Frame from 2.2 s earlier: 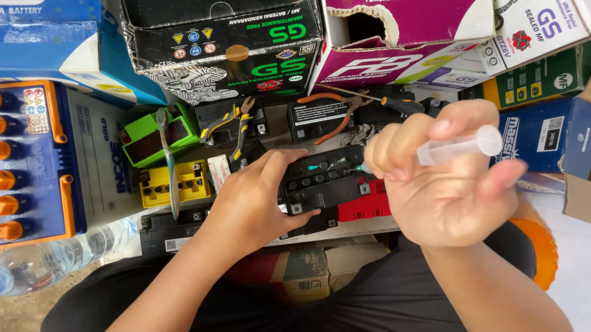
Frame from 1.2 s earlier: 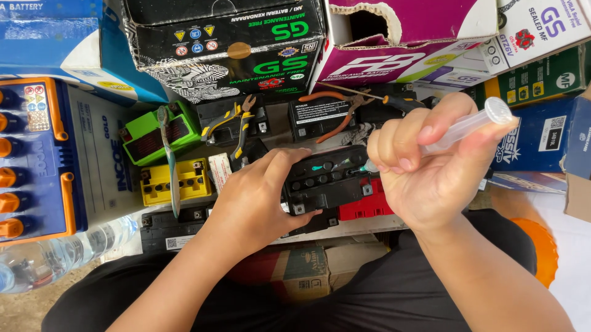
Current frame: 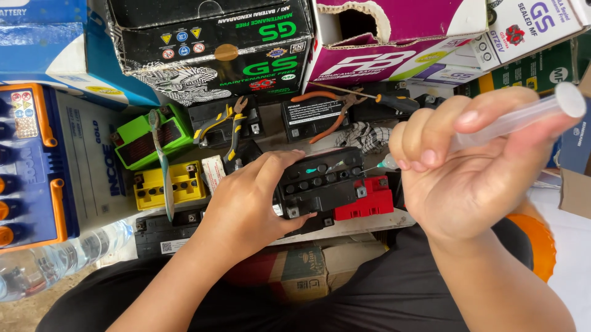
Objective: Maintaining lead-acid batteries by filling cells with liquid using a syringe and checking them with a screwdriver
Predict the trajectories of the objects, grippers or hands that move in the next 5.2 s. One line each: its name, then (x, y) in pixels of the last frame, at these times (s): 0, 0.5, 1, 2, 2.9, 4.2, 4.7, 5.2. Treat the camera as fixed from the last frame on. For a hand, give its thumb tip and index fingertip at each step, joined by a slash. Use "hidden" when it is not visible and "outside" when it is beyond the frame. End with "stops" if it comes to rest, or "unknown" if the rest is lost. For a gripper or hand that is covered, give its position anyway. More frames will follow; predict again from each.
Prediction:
clear plastic syringe with green needle hub: (471, 136) (472, 136) (457, 136) (465, 147) (468, 151) (488, 146) (545, 133) (518, 100)
left hand: (301, 217)/(297, 156) (302, 216)/(297, 156) (301, 215)/(297, 156) (302, 214)/(297, 157) (302, 214)/(297, 157) (301, 215)/(295, 153) (299, 218)/(289, 154) (307, 206)/(299, 147)
right hand: (564, 128)/(470, 130) (570, 128)/(472, 133) (542, 130)/(452, 138) (563, 154)/(455, 159) (566, 157)/(452, 166) outside/(464, 162) outside/(540, 133) (553, 90)/(566, 55)

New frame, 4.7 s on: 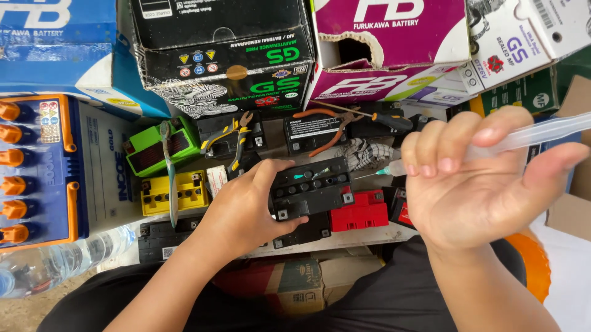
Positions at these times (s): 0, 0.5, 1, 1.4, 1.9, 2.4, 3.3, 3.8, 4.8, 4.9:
clear plastic syringe with green needle hub: (485, 147) (482, 120) (473, 117) (466, 119) (469, 120) (465, 121) (460, 120) (459, 119) (464, 122) (449, 137)
left hand: (295, 223)/(288, 165) (302, 209)/(296, 157) (303, 189)/(314, 167) (309, 185)/(311, 170) (326, 189)/(332, 176) (330, 190)/(336, 167) (329, 189)/(330, 184) (329, 193)/(335, 185) (323, 188)/(313, 172) (327, 196)/(316, 179)
right hand: (583, 159)/(483, 147) (509, 112)/(517, 84) (492, 110)/(500, 88) (478, 118)/(489, 96) (479, 118)/(490, 96) (478, 119)/(488, 98) (475, 116)/(483, 95) (474, 115)/(482, 94) (468, 130)/(503, 114) (440, 148)/(490, 140)

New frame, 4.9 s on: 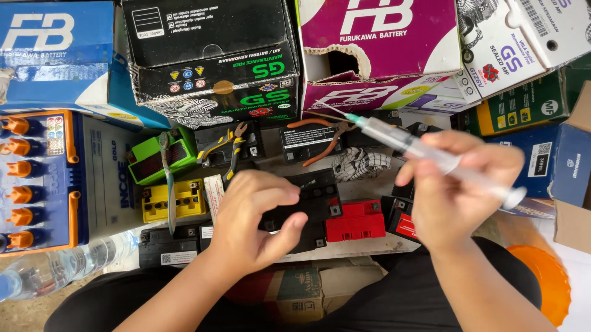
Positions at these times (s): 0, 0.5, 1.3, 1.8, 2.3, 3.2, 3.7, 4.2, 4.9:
clear plastic syringe with green needle hub: (429, 154) (317, 224) (249, 189) (245, 185) (251, 183) (263, 187) (262, 186) (262, 188) (275, 194)
screwdriver with black and orange handle: (366, 125) (366, 125) (366, 121) (396, 116) (473, 160) (412, 225) (432, 206) (440, 197) (436, 199)
left hand: (305, 212)/(292, 196) (314, 221)/(320, 196) (267, 178)/(264, 152) (263, 174)/(255, 148) (268, 173)/(260, 147) (279, 178)/(276, 152) (278, 177)/(277, 152) (279, 177)/(277, 153) (290, 189)/(291, 164)
right hand: (421, 165)/(472, 159) (341, 252)/(326, 221) (392, 138)/(388, 116) (431, 142)/(435, 110) (558, 165)/(538, 126) (463, 263)/(536, 219) (487, 219)/(495, 191) (509, 205)/(514, 177) (500, 207)/(519, 184)

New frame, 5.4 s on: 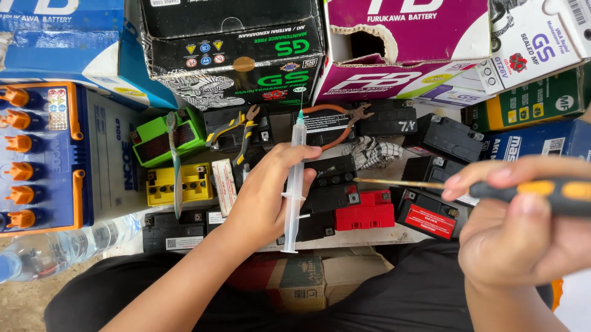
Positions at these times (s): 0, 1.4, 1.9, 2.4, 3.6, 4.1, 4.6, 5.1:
clear plastic syringe with green needle hub: (295, 183) (297, 181) (298, 181) (296, 180) (297, 181) (298, 182) (304, 189) (316, 203)
screwdriver with black and orange handle: (473, 189) (451, 212) (431, 233) (451, 208) (475, 171) (478, 185) (467, 205) (448, 237)
left hand: (310, 177)/(314, 152) (311, 178)/(318, 151) (313, 178)/(319, 151) (312, 176)/(317, 151) (312, 177)/(317, 152) (314, 178)/(318, 154) (319, 181)/(325, 160) (335, 197)/(340, 179)
right hand: (536, 197)/(548, 172) (512, 236)/(558, 234) (453, 258)/(464, 244) (520, 232)/(573, 209) (538, 162)/(531, 147) (530, 191)/(557, 165) (507, 217)/(524, 192) (474, 256)/(486, 248)

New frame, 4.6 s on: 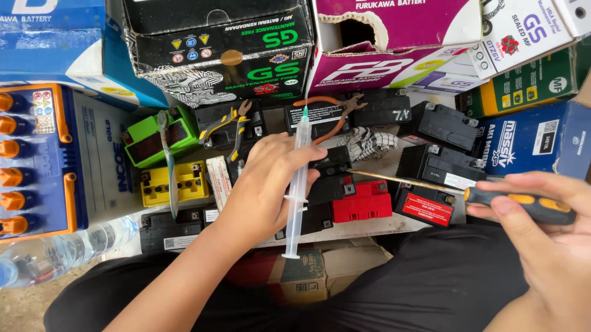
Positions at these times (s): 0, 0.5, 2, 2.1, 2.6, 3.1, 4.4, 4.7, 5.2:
clear plastic syringe with green needle hub: (298, 183) (311, 197) (309, 195) (308, 196) (307, 194) (304, 192) (293, 193) stops
screwdriver with black and orange handle: (464, 194) (447, 226) (409, 243) (408, 239) (406, 227) (404, 220) (436, 148) (410, 146) (396, 149)
left hand: (314, 174)/(319, 153) (331, 190)/(335, 171) (331, 188)/(332, 172) (332, 188)/(333, 171) (330, 182)/(332, 170) (332, 181)/(330, 166) (318, 177)/(318, 165) stops
right hand: (505, 204)/(522, 178) (472, 245)/(484, 236) (425, 270)/(436, 260) (430, 266)/(435, 254) (434, 251)/(434, 235) (435, 236)/(431, 227) (453, 166)/(456, 158) (413, 167)/(424, 152) (398, 168)/(407, 146)

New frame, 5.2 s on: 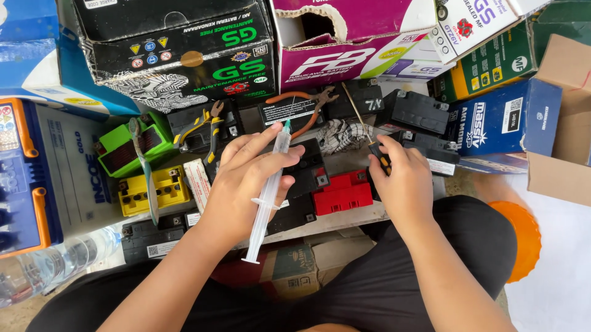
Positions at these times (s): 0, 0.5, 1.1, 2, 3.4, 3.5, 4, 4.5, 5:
screwdriver with black and orange handle: (371, 141) (358, 122) (358, 122) (358, 122) hidden hidden hidden hidden hidden
left hand: (291, 174)/(291, 160) (294, 176)/(290, 157) (295, 178)/(292, 162) (291, 175)/(286, 155) (288, 178)/(283, 157) (288, 178)/(283, 157) (290, 178)/(286, 157) (289, 179)/(285, 157) (292, 185)/(282, 144)
right hand: (375, 160)/(381, 137) (328, 156)/(325, 132) (307, 164)/(296, 145) (318, 158)/(305, 144) (319, 162)/(308, 129) (317, 161)/(307, 128) (316, 166)/(305, 123) (314, 154)/(305, 118) (321, 156)/(326, 132)

